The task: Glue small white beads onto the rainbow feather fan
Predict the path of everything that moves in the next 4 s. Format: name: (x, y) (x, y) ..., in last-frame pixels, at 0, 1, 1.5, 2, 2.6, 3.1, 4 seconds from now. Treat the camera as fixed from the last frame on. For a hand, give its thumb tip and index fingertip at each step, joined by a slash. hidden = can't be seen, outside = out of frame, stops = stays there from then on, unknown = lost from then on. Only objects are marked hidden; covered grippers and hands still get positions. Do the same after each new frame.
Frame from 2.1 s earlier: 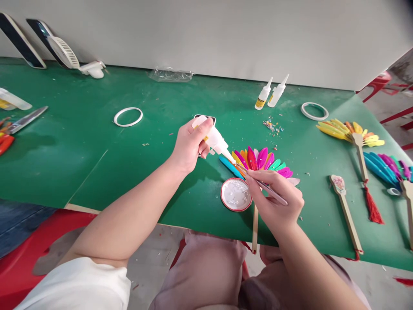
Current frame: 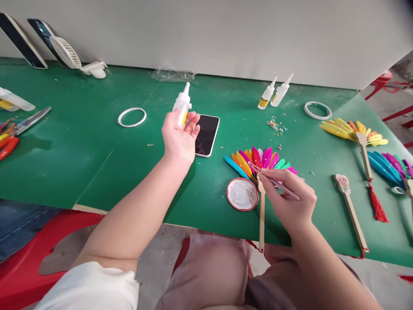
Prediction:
white glue bottle with yellow label: (182, 107) (194, 110) (221, 125) (237, 140) stops
metal tweezers: (276, 183) (254, 185) stops
left hand: (174, 104)/(185, 110) (186, 108)/(198, 112) (214, 123)/(225, 127) (231, 135)/(241, 140) (233, 138)/(243, 141) stops
right hand: (261, 179)/(260, 175) (250, 180)/(240, 177) stops

